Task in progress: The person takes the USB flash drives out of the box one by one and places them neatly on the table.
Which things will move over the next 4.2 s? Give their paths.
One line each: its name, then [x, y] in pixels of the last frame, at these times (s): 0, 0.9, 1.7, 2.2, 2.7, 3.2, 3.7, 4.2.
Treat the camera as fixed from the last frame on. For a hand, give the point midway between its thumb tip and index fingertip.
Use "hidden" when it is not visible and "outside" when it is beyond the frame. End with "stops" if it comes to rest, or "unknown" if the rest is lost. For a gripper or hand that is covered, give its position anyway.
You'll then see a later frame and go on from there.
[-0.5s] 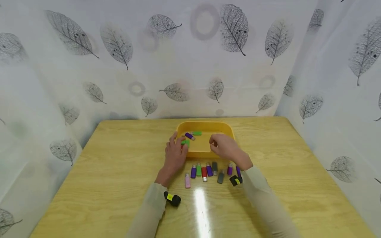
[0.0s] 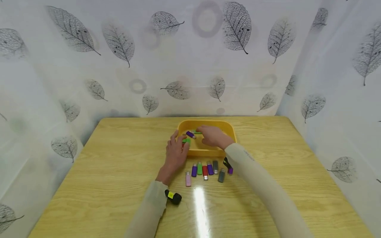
purple USB flash drive: [190, 135] hidden [194, 137] [195, 137] [198, 139] [209, 140] [220, 143] [225, 149]
right hand: [198, 136] [190, 140] [194, 141] [193, 140] [196, 143] [205, 143] [218, 146] [223, 153]

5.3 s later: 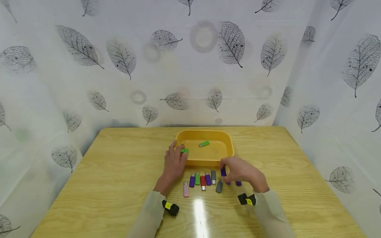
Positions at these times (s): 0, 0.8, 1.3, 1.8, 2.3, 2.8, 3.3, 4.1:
right hand: [221, 176] [224, 181] [222, 180] [221, 179] [218, 172] [218, 168] [220, 166] [220, 164]

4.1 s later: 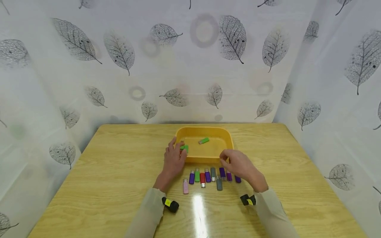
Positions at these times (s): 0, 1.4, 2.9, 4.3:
right hand: [220, 161] [219, 161] [204, 150] [205, 144]

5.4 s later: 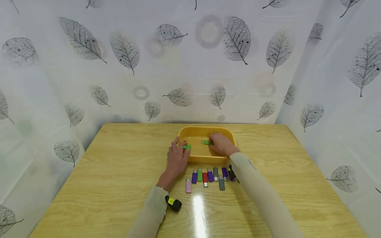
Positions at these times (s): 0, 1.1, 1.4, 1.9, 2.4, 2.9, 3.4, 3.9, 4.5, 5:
green USB flash drive: [206, 142] [207, 143] [207, 143] [208, 144] [210, 144] [213, 144] [218, 141] [231, 137] [243, 143] [246, 165]
right hand: [210, 146] [210, 148] [211, 148] [207, 147] [208, 148] [210, 147] [216, 143] [228, 139] [241, 144] [243, 165]

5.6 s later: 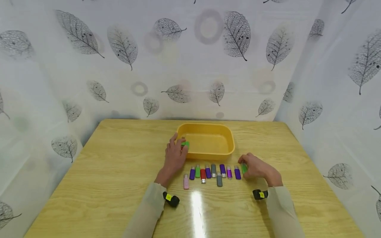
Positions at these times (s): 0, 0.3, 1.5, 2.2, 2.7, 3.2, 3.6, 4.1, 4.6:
right hand: [242, 171] [242, 171] [230, 148] [218, 148] [215, 146] stops

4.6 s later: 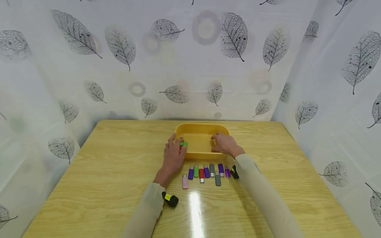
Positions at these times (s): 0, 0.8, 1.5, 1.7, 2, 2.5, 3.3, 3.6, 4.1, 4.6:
green USB flash drive: [182, 143] [182, 143] [182, 143] [182, 143] [182, 143] [180, 141] [188, 139] [198, 140] [205, 136] [204, 147]
right hand: [212, 147] [212, 147] [213, 142] [206, 144] [193, 143] [178, 144] [187, 142] [196, 142] [205, 137] [204, 149]

